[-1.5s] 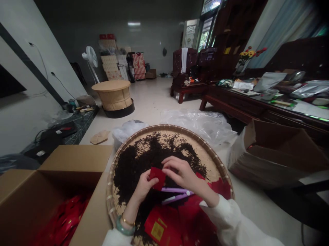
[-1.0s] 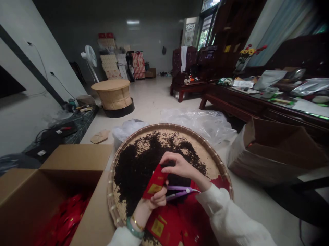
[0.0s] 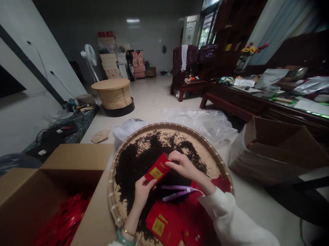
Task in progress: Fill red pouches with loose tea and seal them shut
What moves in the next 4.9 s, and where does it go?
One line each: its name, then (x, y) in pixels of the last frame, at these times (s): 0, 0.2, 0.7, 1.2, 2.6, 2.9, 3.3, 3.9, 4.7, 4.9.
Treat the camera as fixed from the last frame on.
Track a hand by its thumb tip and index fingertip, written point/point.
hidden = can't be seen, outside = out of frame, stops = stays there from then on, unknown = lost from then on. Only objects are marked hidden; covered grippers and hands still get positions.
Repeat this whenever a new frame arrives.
red tea pouch with gold label: (158, 170) (164, 165) (157, 179) (161, 185) (160, 184) (159, 185) (159, 185) (160, 181) (162, 185) (162, 185)
left hand: (157, 179)/(154, 178) (153, 176)/(148, 170) (165, 185)/(161, 171) (166, 183)/(164, 179) (160, 187)/(167, 180) (163, 189)/(164, 186) (165, 187)/(164, 185) (169, 188)/(166, 181) (161, 177)/(161, 174) (159, 176)/(159, 174)
right hand: (165, 161)/(168, 166) (165, 162)/(164, 165) (159, 180)/(160, 182) (162, 176)/(159, 174) (163, 189)/(163, 185) (164, 186)/(163, 184) (163, 183)/(162, 184) (163, 183)/(162, 175) (162, 173)/(166, 175) (162, 175)/(167, 176)

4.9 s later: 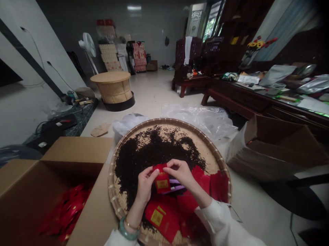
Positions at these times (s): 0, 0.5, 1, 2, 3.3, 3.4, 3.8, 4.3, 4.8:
red tea pouch with gold label: (162, 179) (161, 188) (159, 188) (148, 181) (161, 186) (160, 186) stops
purple heat sealer: (176, 185) (176, 185) (176, 185) (175, 170) (165, 171) (165, 170) (164, 168) stops
left hand: (159, 170)/(159, 168) (161, 173)/(160, 173) (167, 181)/(165, 179) (156, 173)/(153, 170) (171, 195)/(167, 189) (168, 193)/(167, 187) (152, 169)/(166, 178) stops
right hand: (162, 169)/(167, 171) (161, 173)/(162, 173) (162, 169)/(160, 171) (177, 177)/(175, 159) (164, 172)/(159, 169) (164, 171)/(159, 168) stops

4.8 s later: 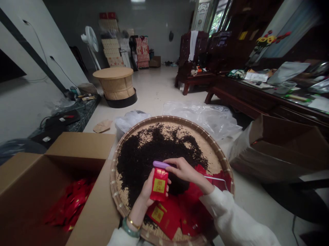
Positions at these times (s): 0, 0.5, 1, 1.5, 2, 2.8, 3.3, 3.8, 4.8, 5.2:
red tea pouch with gold label: (159, 183) (159, 183) (161, 186) (161, 187) (161, 186) (162, 190) (93, 167) hidden hidden hidden
red tea pouch with gold label: (163, 217) (163, 217) (163, 217) (163, 217) (163, 217) (163, 217) (163, 217) (157, 209) (156, 168) (159, 171)
purple heat sealer: (166, 166) (167, 163) (165, 166) (165, 167) (166, 166) (179, 163) (177, 164) (179, 166) stops
left hand: (154, 168)/(167, 176) (154, 168)/(166, 175) (156, 170)/(169, 179) (156, 170)/(169, 179) (156, 170)/(169, 178) (159, 172)/(170, 181) (94, 170)/(111, 153) (130, 168)/(140, 159) (156, 170)/(156, 166) (161, 173)/(160, 168)
right hand: (165, 167)/(160, 165) (167, 164)/(162, 160) (164, 168)/(160, 166) (163, 168)/(159, 168) (164, 168)/(160, 165) (160, 168)/(165, 175) (169, 161)/(165, 170) (160, 209)/(158, 209) (167, 165)/(167, 154) (167, 164)/(167, 170)

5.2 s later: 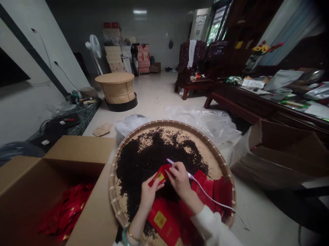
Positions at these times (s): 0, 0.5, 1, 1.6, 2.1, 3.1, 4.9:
red tea pouch with gold label: (159, 176) (161, 181) (163, 184) (161, 185) (158, 194) (137, 191) (152, 173)
left hand: (161, 178)/(160, 173) (158, 182)/(161, 176) (156, 184)/(160, 180) (156, 181)/(157, 175) (162, 185)/(165, 188) (129, 175)/(141, 177) (152, 168)/(153, 165)
right hand: (168, 169)/(168, 175) (165, 178)/(163, 183) (166, 186)/(156, 187) (165, 181)/(159, 189) (153, 201)/(159, 207) (139, 179)/(135, 173) (169, 146)/(160, 150)

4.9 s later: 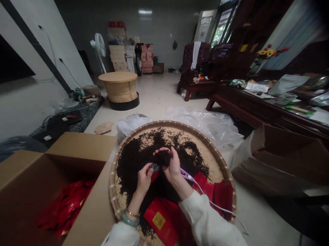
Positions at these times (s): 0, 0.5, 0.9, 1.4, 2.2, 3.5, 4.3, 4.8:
red tea pouch with gold label: (153, 173) (152, 175) (153, 180) (159, 174) (153, 181) (159, 184) stops
left hand: (152, 167)/(154, 165) (149, 169)/(152, 160) (145, 171)/(152, 159) (160, 187)/(158, 188) (160, 183)/(161, 181) (155, 171)/(159, 177) (159, 182)/(159, 168) (161, 188)/(159, 169)
right hand: (171, 146)/(162, 150) (169, 153)/(153, 155) (152, 180)/(151, 176) (163, 161)/(164, 166) (158, 183)/(154, 184) (161, 171)/(165, 166) (159, 176)/(158, 176) (157, 187)/(159, 189)

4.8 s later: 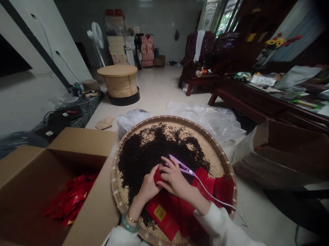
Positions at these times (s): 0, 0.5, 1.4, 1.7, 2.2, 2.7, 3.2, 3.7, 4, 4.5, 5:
red tea pouch with gold label: (158, 176) (150, 180) (148, 179) (152, 175) (150, 178) (153, 188) (158, 177) (161, 175) (159, 172) (161, 177) (163, 184)
left hand: (161, 182)/(160, 164) (149, 180)/(156, 172) (145, 177)/(153, 172) (151, 175)/(156, 168) (146, 176)/(154, 170) unknown
right hand: (158, 181)/(160, 183) (164, 165)/(159, 164) (161, 161)/(157, 157) (156, 170)/(153, 168) (160, 163)/(158, 162) (155, 178)/(158, 179) (160, 168)/(160, 172) (165, 163)/(165, 165) (165, 168)/(167, 161) (167, 173)/(168, 175) (166, 171)/(167, 170)

